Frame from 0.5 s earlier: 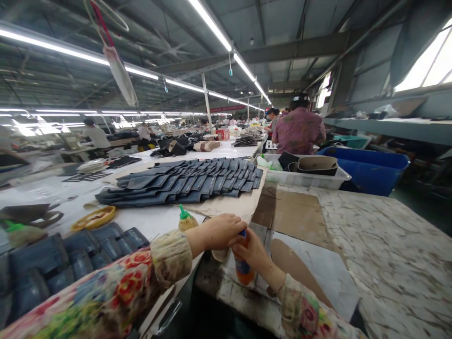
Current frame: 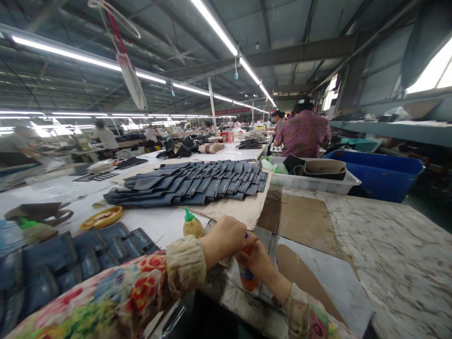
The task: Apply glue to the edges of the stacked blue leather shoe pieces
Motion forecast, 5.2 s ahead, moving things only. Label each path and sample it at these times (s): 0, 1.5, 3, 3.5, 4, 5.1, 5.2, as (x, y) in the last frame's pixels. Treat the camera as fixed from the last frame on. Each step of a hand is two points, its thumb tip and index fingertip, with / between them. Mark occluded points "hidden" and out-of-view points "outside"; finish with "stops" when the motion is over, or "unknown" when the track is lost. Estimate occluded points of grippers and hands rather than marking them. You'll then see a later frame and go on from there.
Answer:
orange plastic bottle with blue label: (248, 270) (242, 263) (233, 268) stops
blue bottle cap: (246, 235) (174, 221) (170, 243) stops
gray-brown cloth rag: hidden (227, 236) hidden (227, 235) (215, 254) (207, 320) (207, 317)
left hand: (252, 240)/(240, 237) (175, 231)/(183, 218) unknown
right hand: (235, 252)/(236, 239) (237, 251)/(245, 225) (281, 224)/(271, 215) unknown

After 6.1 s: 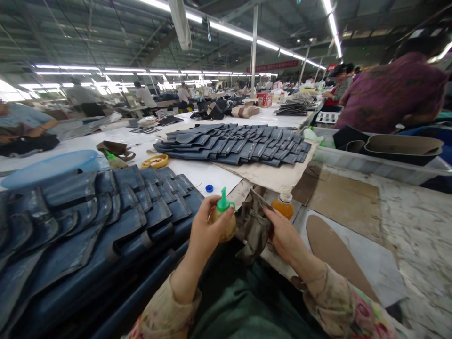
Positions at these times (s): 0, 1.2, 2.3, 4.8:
gray-brown cloth rag: (253, 226) (260, 244) (257, 258) (287, 234)
yellowish glue squeeze bottle: (225, 223) (240, 262) hidden (225, 193)
green nozzle cap: (223, 202) (244, 239) hidden hidden
left hand: (232, 208)/(224, 201) (250, 243)/(251, 230) (242, 252)/(245, 240) (259, 223)/(259, 229)
right hand: (262, 206)/(258, 207) (246, 228)/(248, 231) (249, 226)/(257, 239) unknown

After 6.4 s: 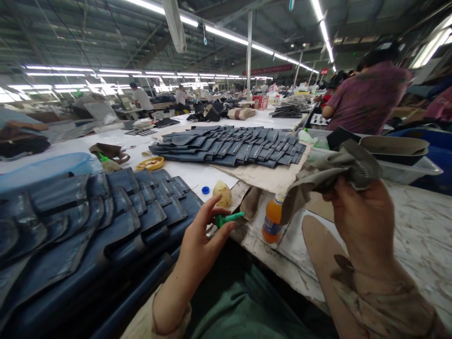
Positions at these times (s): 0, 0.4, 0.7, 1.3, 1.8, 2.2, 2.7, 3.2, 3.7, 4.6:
gray-brown cloth rag: (332, 171) (363, 169) (323, 192) (244, 147) (228, 174) stops
green nozzle cap: (226, 219) (228, 219) (221, 224) (222, 242) (220, 232) (233, 241) (235, 236) (251, 186) (256, 197) (264, 216)
left hand: (232, 223)/(221, 198) (232, 223)/(222, 198) (225, 227)/(216, 202) (227, 245)/(223, 222) (227, 236)/(219, 211) (241, 246)/(234, 219) (239, 240)/(235, 216) (254, 186)/(254, 174) (255, 173)/(252, 162) (256, 219)/(253, 208)
right hand: (331, 179)/(337, 180) (361, 178)/(374, 173) (325, 184)/(322, 176) (246, 145)/(244, 138) (249, 188)/(244, 183) (243, 242)/(240, 239) (269, 231)/(272, 238) (275, 262)/(264, 257) (277, 243)/(277, 239) (277, 233)/(280, 215)

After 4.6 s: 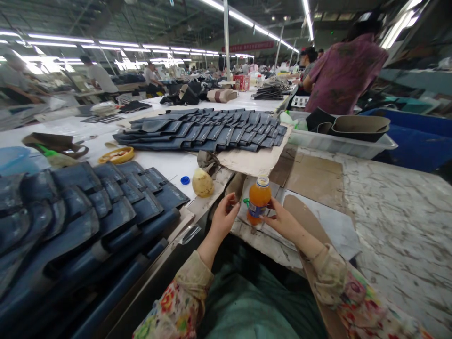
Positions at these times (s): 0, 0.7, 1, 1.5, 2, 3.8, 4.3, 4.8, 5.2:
orange plastic bottle with blue label: (258, 202) (251, 205) (246, 200) (245, 210) (236, 219) hidden hidden (306, 272) (293, 260)
left hand: (239, 205)/(235, 194) (260, 190)/(255, 187) (252, 173)/(248, 173) (250, 175)/(246, 174) (256, 210)/(250, 203) unknown
right hand: (260, 215)/(262, 198) (255, 220)/(255, 200) (265, 202)/(256, 201) (259, 207)/(247, 215) (256, 201)/(251, 199) unknown

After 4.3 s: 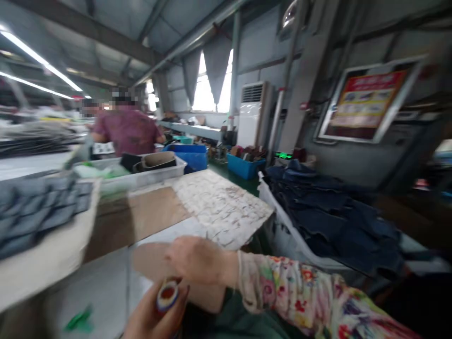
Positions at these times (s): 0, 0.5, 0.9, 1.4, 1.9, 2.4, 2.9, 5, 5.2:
orange plastic bottle with blue label: hidden (157, 321) (147, 324) (150, 324) outside (118, 309) (120, 305) hidden hidden
right hand: (164, 271)/(168, 272) (122, 297)/(126, 307) (130, 313)/(132, 317) (140, 311)/(146, 312) (115, 330)/(118, 332) (118, 304)/(119, 308) (119, 303)/(127, 302) (153, 247)/(158, 243) (150, 239)/(156, 248)

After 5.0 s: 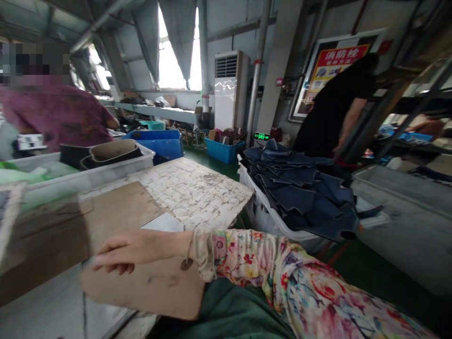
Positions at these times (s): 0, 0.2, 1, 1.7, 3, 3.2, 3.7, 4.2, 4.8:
right hand: (94, 273)/(99, 268) (88, 263)/(97, 274) outside outside outside outside (11, 338)/outside outside outside

